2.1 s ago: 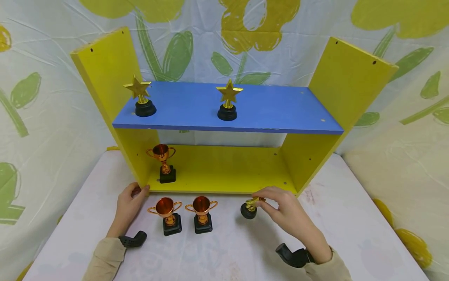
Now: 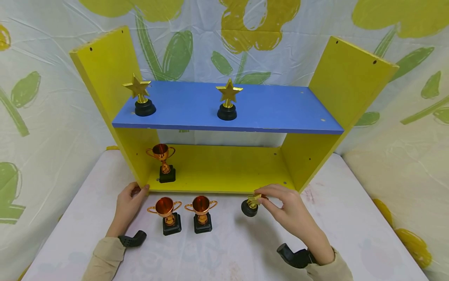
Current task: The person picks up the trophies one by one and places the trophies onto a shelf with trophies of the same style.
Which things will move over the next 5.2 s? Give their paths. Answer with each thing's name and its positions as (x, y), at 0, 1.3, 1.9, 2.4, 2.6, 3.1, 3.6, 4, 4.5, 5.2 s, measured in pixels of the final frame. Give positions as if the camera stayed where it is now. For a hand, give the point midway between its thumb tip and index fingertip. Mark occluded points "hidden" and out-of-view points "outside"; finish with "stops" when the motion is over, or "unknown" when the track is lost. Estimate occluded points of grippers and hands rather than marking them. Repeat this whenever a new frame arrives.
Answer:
gold star trophy with round black base: (252, 205) (257, 197) (260, 195) (262, 193) (263, 194) (265, 194) (266, 196) stops
right hand: (263, 198) (271, 190) (276, 187) (279, 186) (280, 185) (282, 184) (283, 184) (284, 183) stops

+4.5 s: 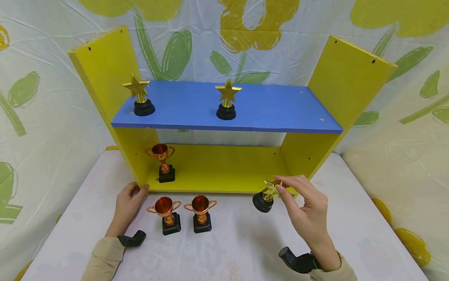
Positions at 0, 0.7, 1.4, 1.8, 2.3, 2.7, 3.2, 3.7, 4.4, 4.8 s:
gold star trophy with round black base: (267, 196) (269, 195) (271, 194) (270, 192) (270, 191) (267, 191) (268, 187) (270, 186) (273, 183) (275, 181)
right hand: (284, 183) (286, 182) (288, 179) (288, 178) (288, 176) (286, 177) (286, 173) (287, 172) (292, 169) (295, 166)

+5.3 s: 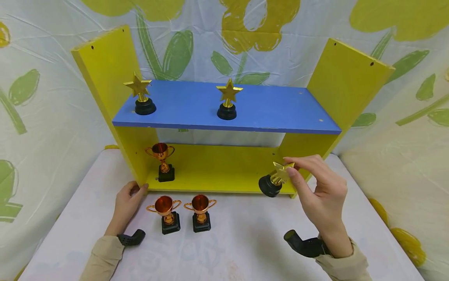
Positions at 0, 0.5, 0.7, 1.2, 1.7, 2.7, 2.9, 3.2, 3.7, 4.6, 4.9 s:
gold star trophy with round black base: (276, 179) (276, 177) (278, 174) (280, 171) (284, 165) (294, 146) (295, 138) (298, 127) (302, 115) (305, 112) (304, 109)
right hand: (295, 164) (297, 161) (297, 160) (301, 155) (305, 147) (316, 123) (317, 116) (320, 106) (323, 92) (322, 91) (319, 89)

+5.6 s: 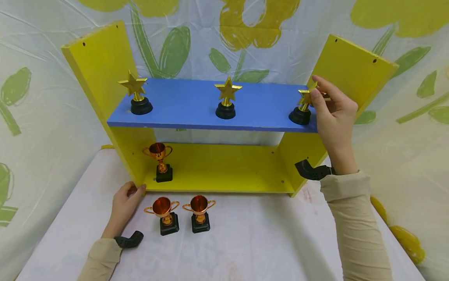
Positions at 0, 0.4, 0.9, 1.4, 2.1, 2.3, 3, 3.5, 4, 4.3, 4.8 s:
right hand: (322, 84) (326, 88) (328, 101) (331, 121) (316, 153) (311, 155) (271, 162) (248, 171) (233, 180) (223, 188) (208, 201)

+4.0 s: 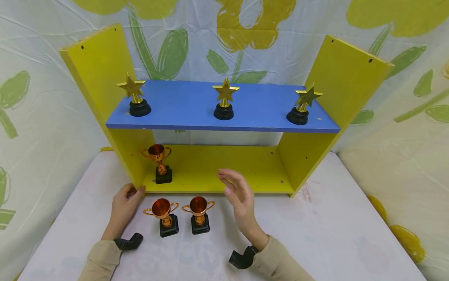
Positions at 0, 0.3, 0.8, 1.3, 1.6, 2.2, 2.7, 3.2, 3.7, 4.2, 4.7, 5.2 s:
bronze cup trophy with square black base: (199, 215) (199, 215) (199, 215) (199, 215) (199, 215) (200, 214) (201, 213) (204, 208) (206, 206) (209, 202) (212, 199) (215, 196)
right hand: (231, 181) (222, 188) (207, 202) (206, 205) (206, 205) (207, 204) (208, 202) (212, 198) (214, 195) (217, 192) (221, 188) (224, 186)

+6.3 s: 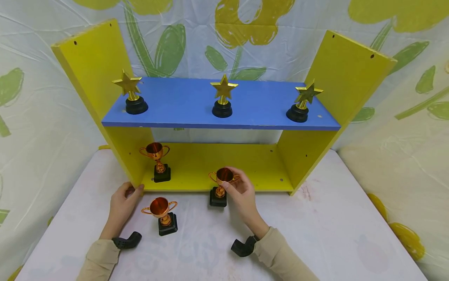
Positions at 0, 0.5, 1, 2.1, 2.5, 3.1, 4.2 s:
bronze cup trophy with square black base: (222, 187) (222, 187) (222, 187) (222, 187) (222, 186) (226, 177) (223, 166)
right hand: (231, 176) (232, 176) (232, 176) (231, 176) (233, 174) (236, 166) (233, 154)

